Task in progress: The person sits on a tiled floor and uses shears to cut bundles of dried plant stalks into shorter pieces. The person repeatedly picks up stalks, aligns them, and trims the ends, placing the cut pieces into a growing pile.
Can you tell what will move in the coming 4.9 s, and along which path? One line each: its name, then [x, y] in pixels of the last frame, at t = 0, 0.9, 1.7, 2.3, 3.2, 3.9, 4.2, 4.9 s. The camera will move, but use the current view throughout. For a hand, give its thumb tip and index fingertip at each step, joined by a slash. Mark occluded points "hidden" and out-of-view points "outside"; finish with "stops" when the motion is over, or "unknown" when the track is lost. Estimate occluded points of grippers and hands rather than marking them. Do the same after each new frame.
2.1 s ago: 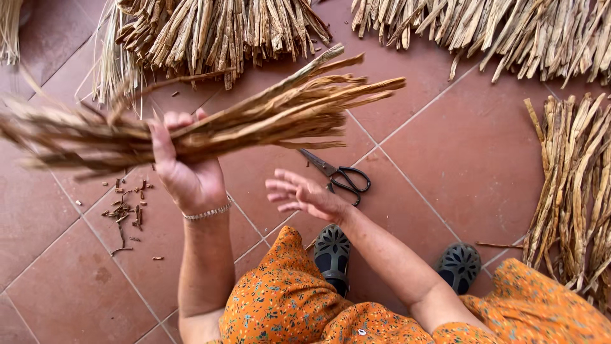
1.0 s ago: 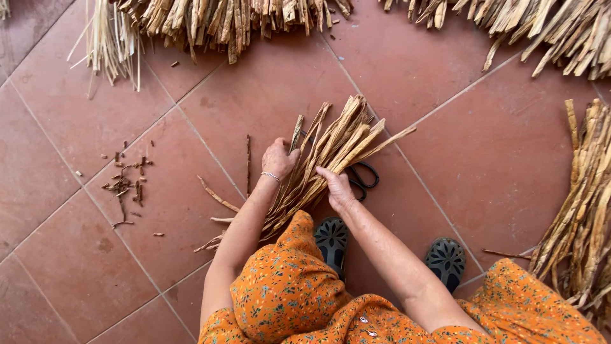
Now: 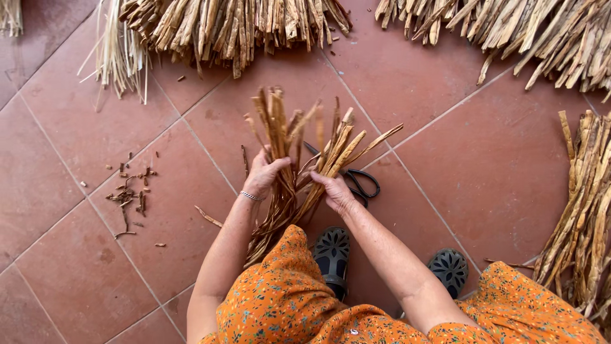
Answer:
black-handled metal shears: [347, 176] [347, 176] [350, 183] [356, 164] [335, 172] [317, 183] [327, 179] [378, 169]
bundle of dried stalks: [281, 172] [232, 153] [287, 173] [288, 175] [290, 179] [288, 181] [290, 178] [293, 159]
small bunch of dried stalks: [327, 172] [262, 201] stops
left hand: [287, 160]/[283, 149] [241, 162]/[238, 152] [296, 158]/[294, 151] [294, 157]/[296, 150] [305, 170]/[308, 171] [295, 165]/[295, 169] [303, 163]/[304, 168] [325, 141]/[319, 137]
right hand: [312, 174]/[310, 170] [304, 189]/[314, 171] [368, 193]/[374, 172] [381, 173]/[371, 152] [348, 171]/[341, 163] [333, 185]/[328, 168] [341, 175]/[332, 173] [382, 164]/[374, 161]

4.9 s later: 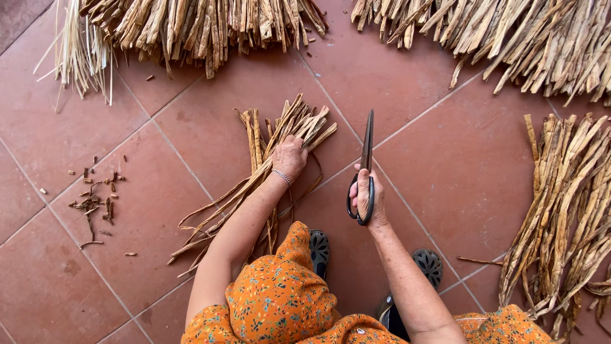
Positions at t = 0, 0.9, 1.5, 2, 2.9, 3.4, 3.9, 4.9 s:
black-handled metal shears: [365, 172] [345, 171] [351, 175] [339, 178] [345, 174] [340, 175] [329, 182] [336, 165]
bundle of dried stalks: [275, 167] [277, 173] [275, 171] [276, 170] [274, 174] [245, 171] [269, 173] [267, 180]
left hand: [307, 149]/[301, 145] [303, 169]/[306, 169] [287, 159]/[279, 154] [285, 158]/[284, 156] [282, 163]/[282, 158] [251, 146]/[247, 148] [279, 168]/[272, 158] [276, 173]/[274, 168]
right hand: [363, 170]/[355, 168] [342, 171]/[336, 167] [350, 171]/[342, 171] [337, 179]/[333, 167] [338, 178]/[340, 170] [336, 175]/[332, 175] [324, 180]/[323, 184] [336, 164]/[328, 157]

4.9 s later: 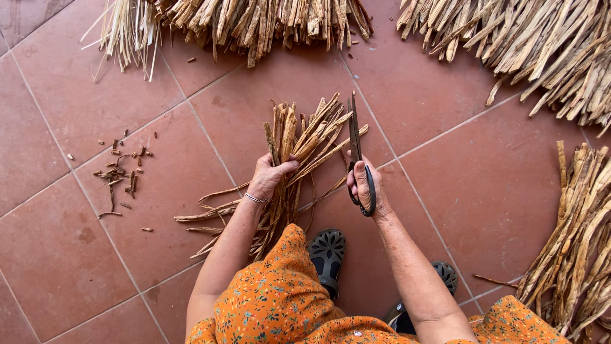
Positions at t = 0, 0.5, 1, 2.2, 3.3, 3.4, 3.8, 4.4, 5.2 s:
black-handled metal shears: [358, 162] [363, 162] [343, 170] [350, 169] [349, 165] [338, 170] [333, 174] [334, 165] [330, 176]
bundle of dried stalks: [284, 167] [280, 161] [297, 159] [294, 163] [251, 146] [263, 147] [276, 149] [291, 160] [281, 147]
left hand: [294, 162]/[293, 156] [287, 151]/[286, 146] [305, 146]/[303, 140] [310, 160]/[306, 148] [264, 135]/[253, 132] [271, 135]/[265, 135] [287, 138]/[282, 138] [304, 157]/[301, 153] [291, 134]/[283, 132]
right hand: [359, 161]/[350, 152] [363, 162]/[354, 152] [340, 174]/[337, 159] [346, 172]/[344, 158] [341, 164]/[340, 168] [332, 169]/[334, 180] [326, 175]/[330, 180] [329, 166]/[334, 154] [322, 176]/[332, 190]

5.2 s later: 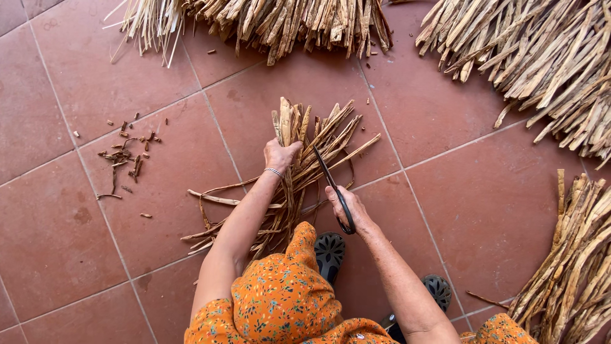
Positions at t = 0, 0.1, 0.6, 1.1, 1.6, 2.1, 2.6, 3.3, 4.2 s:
black-handled metal shears: [335, 189] [335, 189] [343, 174] [343, 175] [358, 180] [357, 180] [347, 175] [340, 193] [364, 170]
bundle of dried stalks: [287, 156] [289, 154] [299, 164] [301, 165] [304, 162] [290, 161] [294, 165] [274, 156] [291, 167]
left hand: [298, 144]/[291, 141] [301, 144]/[293, 141] [311, 162]/[310, 154] [311, 164]/[312, 157] [312, 165]/[308, 155] [300, 159]/[299, 154] [307, 164]/[306, 157] [289, 148]/[282, 144] [302, 167]/[303, 162]
right hand: [328, 188]/[335, 203] [329, 189]/[334, 202] [341, 173]/[340, 164] [337, 173]/[339, 171] [354, 178]/[353, 192] [357, 176]/[348, 185] [344, 176]/[341, 172] [333, 189]/[344, 205] [369, 168]/[352, 160]

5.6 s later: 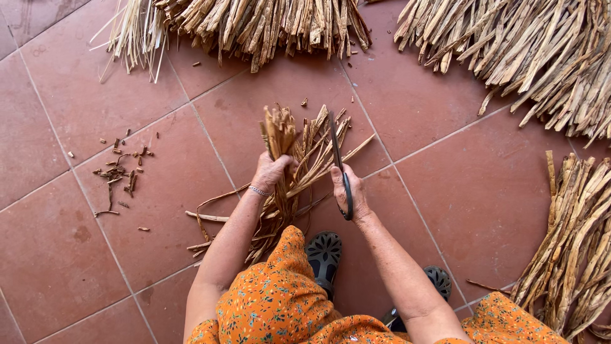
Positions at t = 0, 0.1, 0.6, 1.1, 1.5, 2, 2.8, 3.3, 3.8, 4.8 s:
black-handled metal shears: [341, 170] [330, 182] [316, 196] [310, 195] [321, 195] [322, 215] stops
bundle of dried stalks: [280, 161] [272, 158] [213, 162] outside [248, 122] [334, 136] [383, 38] [353, 79] [352, 142] [292, 129]
left hand: [291, 158]/[292, 155] [286, 152]/[284, 149] [223, 147]/[221, 144] outside [280, 122]/[279, 119] [361, 144]/[358, 131] [441, 35]/[447, 24] outside [244, 137]/[261, 145] [295, 134]/[301, 129]
right hand: [333, 170]/[333, 169] [321, 182]/[325, 176] [309, 201]/[315, 193] [308, 203]/[319, 190] [321, 202]/[325, 186] [424, 76]/[384, 8] [462, 131]/outside [379, 146]/[372, 110] [363, 148]/[368, 141] [340, 200]/[339, 188]

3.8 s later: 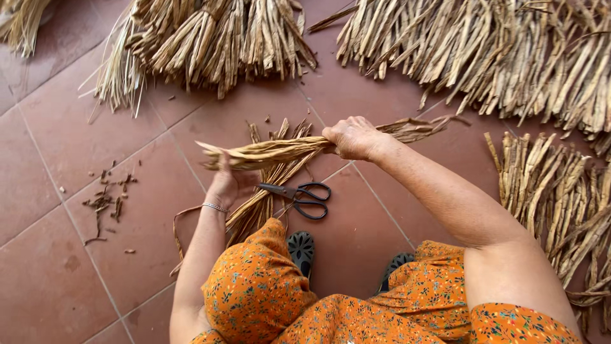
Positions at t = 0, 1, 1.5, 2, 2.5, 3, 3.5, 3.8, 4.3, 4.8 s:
black-handled metal shears: [297, 196] [297, 196] [301, 202] [293, 201] [310, 135] [267, 142] [275, 143] [277, 137] [276, 145] [277, 137]
bundle of dried stalks: [320, 145] [269, 141] [253, 149] [244, 147] [240, 148] [248, 145] [260, 141] [261, 139] [264, 138] [269, 142]
left hand: [229, 151]/[245, 161] [271, 144]/[276, 141] [243, 138]/[258, 139] [240, 135]/[245, 134] [240, 133]/[240, 132] [256, 138]/[254, 132] [269, 143]/[267, 133] [269, 142]/[267, 132] [254, 134]/[264, 131] [265, 141]/[271, 137]
right hand: [329, 149]/[333, 143] [320, 205]/[318, 194] [324, 222]/[318, 205] [311, 216]/[309, 195] [341, 168]/[337, 143] [310, 157]/[296, 154] [307, 153]/[294, 156] [306, 161]/[301, 148] [298, 167]/[304, 147] [297, 164]/[307, 135]

